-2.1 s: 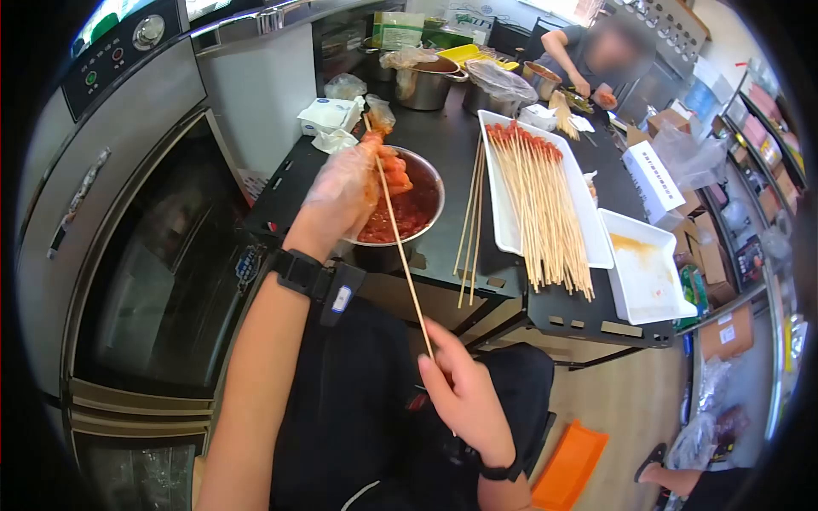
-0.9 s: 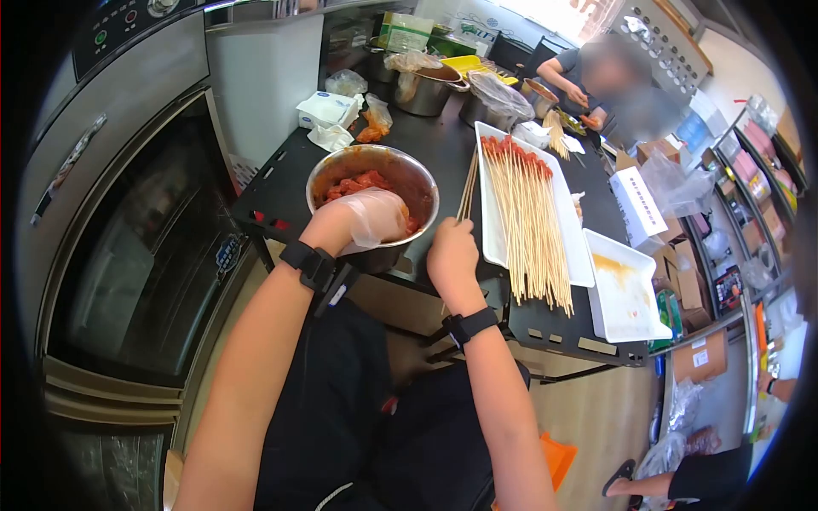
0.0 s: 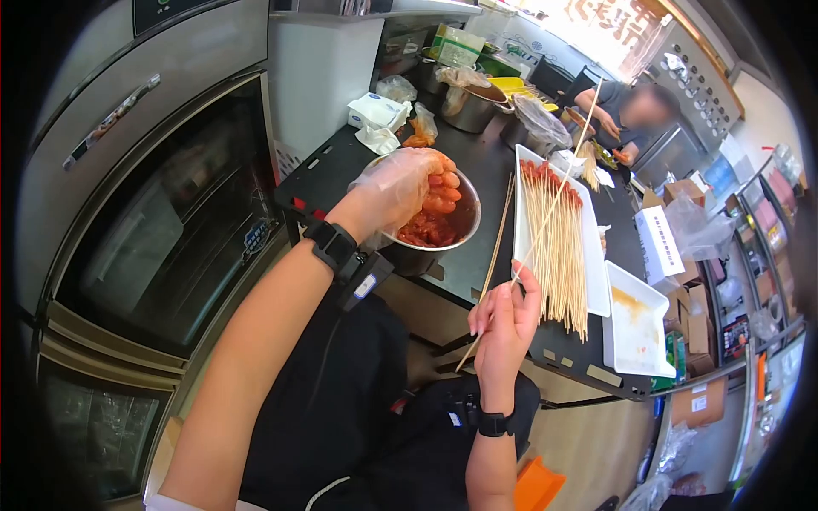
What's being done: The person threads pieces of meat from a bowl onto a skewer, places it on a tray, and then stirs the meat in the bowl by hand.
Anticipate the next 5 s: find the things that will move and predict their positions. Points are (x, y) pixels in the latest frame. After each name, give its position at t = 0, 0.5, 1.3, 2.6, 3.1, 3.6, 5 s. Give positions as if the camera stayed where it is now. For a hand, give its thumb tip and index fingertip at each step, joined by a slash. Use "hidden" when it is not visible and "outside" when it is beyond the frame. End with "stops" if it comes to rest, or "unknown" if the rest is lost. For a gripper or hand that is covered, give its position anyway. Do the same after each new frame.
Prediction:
bamboo skewer: (539, 233) (485, 279) (449, 313) (428, 310) (423, 311) (424, 310) hidden
piece of red meat: (445, 165) (427, 153) (419, 165) (426, 161) (422, 158) (417, 154) hidden
left hand: (439, 169)/(451, 170) (429, 147)/(442, 160) (421, 143)/(436, 153) (425, 153)/(433, 156) (419, 147)/(428, 154) (417, 152)/(432, 165) (443, 231)/(430, 223)
right hand: (512, 284)/(514, 263) (479, 303)/(478, 269) (451, 336)/(447, 306) (416, 337)/(439, 294) (414, 336)/(435, 292) (407, 330)/(431, 286) (502, 265)/(505, 253)

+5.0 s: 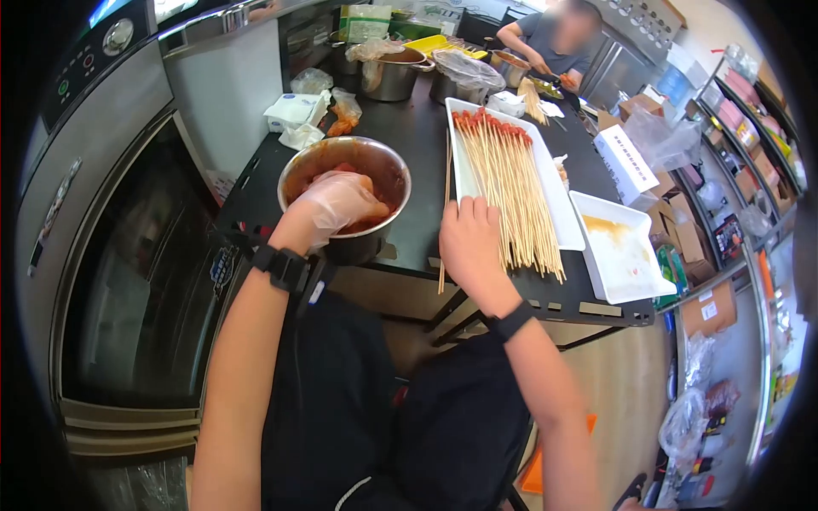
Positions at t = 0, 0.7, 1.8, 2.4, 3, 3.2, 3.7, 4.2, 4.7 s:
bamboo skewer: (445, 215) (447, 202) (452, 255) (386, 293) (391, 295) (394, 302) (363, 306) (365, 299) (355, 298)
piece of red meat: hidden hidden (366, 159) (338, 143) (340, 142) (341, 144) (334, 146) (329, 145) (325, 145)
left hand: (378, 208)/(365, 204) (359, 201)/(361, 203) (357, 159)/(367, 154) (321, 135)/(338, 134) (329, 135)/(341, 135) (332, 137)/(343, 132) (328, 134)/(338, 133) (328, 135)/(340, 136) (322, 138)/(333, 135)
right hand: (452, 226)/(451, 212) (448, 220)/(451, 214) (457, 262)/(433, 264) (398, 313)/(387, 282) (401, 315)/(390, 282) (398, 319)/(395, 281) (363, 324)/(370, 268) (369, 327)/(373, 276) (360, 321)/(360, 266)

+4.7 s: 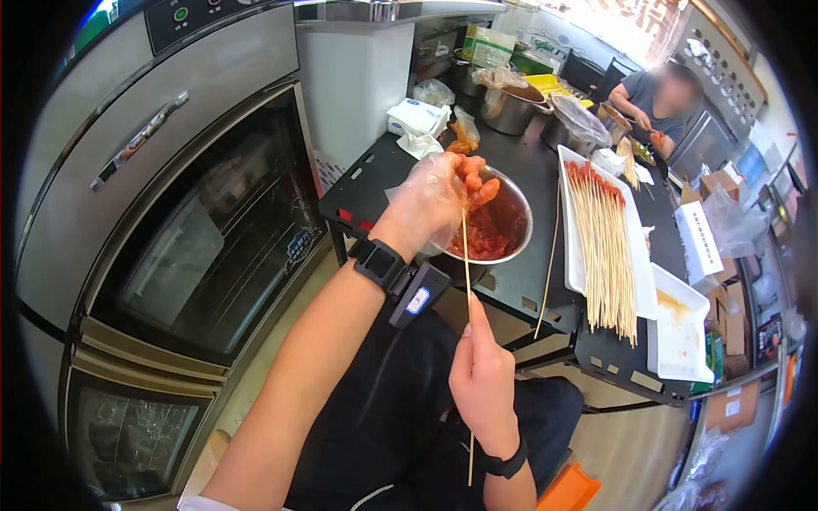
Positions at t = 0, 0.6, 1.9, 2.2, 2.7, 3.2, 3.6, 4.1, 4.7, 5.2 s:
bamboo skewer: (470, 322) (481, 329) (493, 320) (485, 327) (490, 334) (484, 331) (462, 318) (455, 314) (465, 315) (468, 316)
piece of red meat: (461, 166) (463, 160) (482, 174) (468, 161) (468, 159) (463, 160) (459, 159) (457, 156) (452, 155) (469, 155)
left hand: (461, 158)/(471, 159) (463, 155)/(475, 157) (491, 167)/(497, 182) (470, 151)/(488, 160) (469, 150)/(485, 161) (466, 151)/(474, 163) (455, 149)/(471, 158) (453, 148)/(469, 157) (448, 141)/(469, 150) (467, 148)/(479, 160)
right hand: (463, 343)/(482, 293) (475, 354)/(488, 310) (489, 324)/(491, 292) (485, 344)/(489, 311) (489, 348)/(491, 316) (475, 340)/(485, 300) (458, 338)/(474, 292) (449, 329)/(465, 285) (462, 328)/(471, 294) (463, 338)/(479, 297)

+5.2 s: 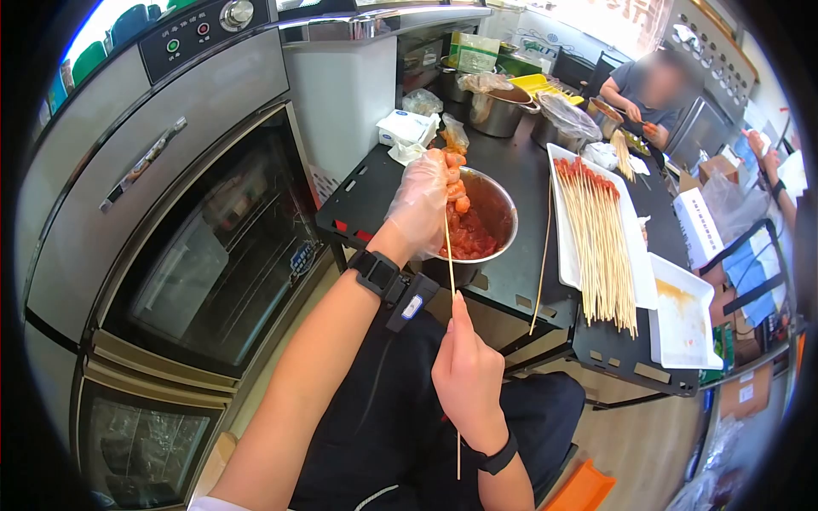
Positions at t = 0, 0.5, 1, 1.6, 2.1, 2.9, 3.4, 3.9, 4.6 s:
bamboo skewer: (455, 313) (454, 310) (470, 306) (610, 255) hidden hidden hidden hidden hidden
bamboo skewer: (544, 255) (544, 255) (544, 255) (544, 255) (544, 255) (539, 270) (514, 262) (498, 298) (479, 324)
piece of red meat: (446, 160) (449, 165) (457, 167) (591, 176) hidden hidden hidden hidden hidden
piece of red meat: hidden hidden hidden hidden hidden (475, 205) (456, 173) (452, 172) (450, 168)
left hand: (446, 154)/(459, 163) (446, 156)/(457, 171) (457, 160)/(476, 173) (478, 165)/(486, 195) (474, 235)/(459, 235) (441, 220)/(461, 197) (470, 180)/(473, 177) (450, 175)/(465, 172) (431, 177)/(444, 158)
right hand: (452, 335)/(464, 294) (449, 327)/(459, 290) (462, 314)/(477, 280) (611, 315)/(610, 298) (574, 281)/(576, 268) (529, 294)/(540, 291) (524, 300)/(522, 277) (504, 334)/(488, 323) (484, 364)/(480, 335)

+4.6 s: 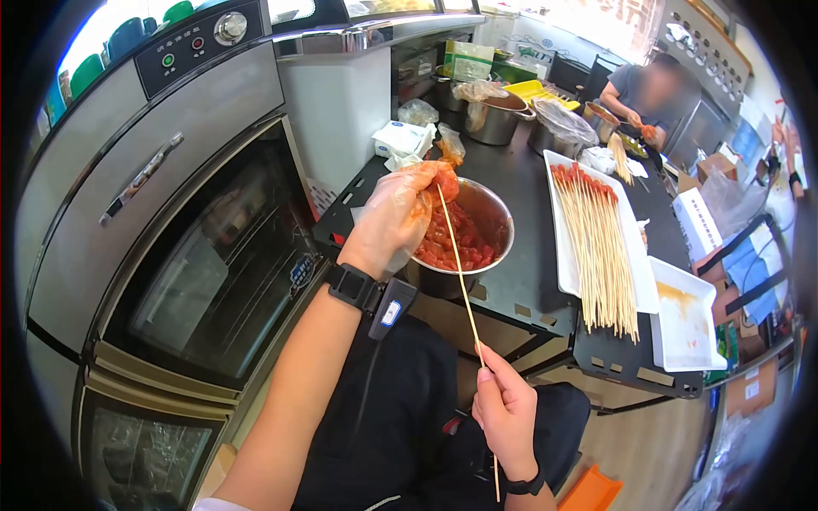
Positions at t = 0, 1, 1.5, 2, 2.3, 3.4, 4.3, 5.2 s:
bamboo skewer: (476, 335) (468, 335) (501, 312) (606, 247) hidden hidden hidden hidden
piece of red meat: (444, 179) (447, 186) (496, 179) hidden hidden hidden hidden hidden
left hand: (425, 189)/(437, 169) (445, 173)/(462, 185) (490, 193)/(497, 223) (484, 200)/(480, 220) (474, 228)/(463, 234) (484, 244)/(470, 243) (483, 235)/(468, 236) (484, 232)/(470, 231)
right hand: (481, 375)/(477, 346) (470, 375)/(477, 338) (499, 333)/(505, 305) (612, 248)/(612, 232) (571, 266)/(571, 251) (435, 377)/(436, 369) (653, 329)/(636, 283) (470, 333)/(455, 324)

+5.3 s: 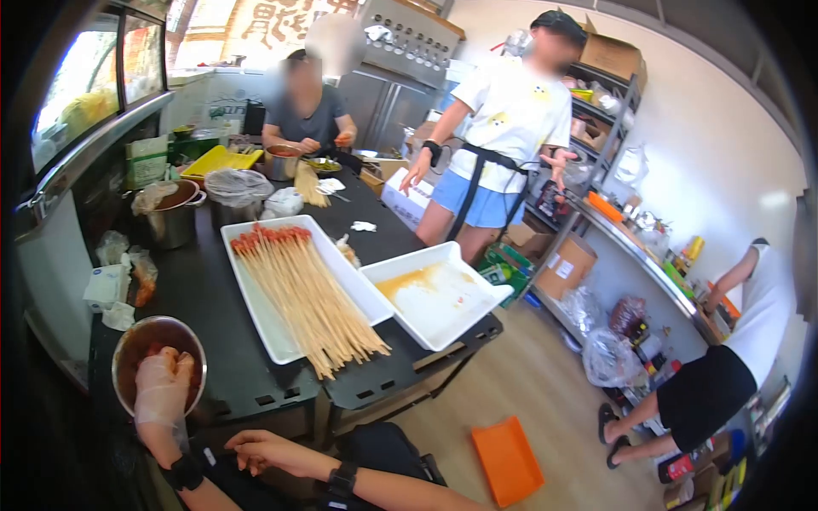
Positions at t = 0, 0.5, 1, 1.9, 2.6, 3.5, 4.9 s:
heap of marinated meat pieces: (161, 358) (161, 358) (161, 358) (161, 358) (161, 358) (161, 358) (178, 378)
left hand: (184, 359)/(177, 364) (184, 360)/(177, 366) (184, 357)/(178, 362) (183, 358)/(176, 366) (185, 359)/(176, 365) (103, 332)/(116, 322) (184, 404)/(168, 359)

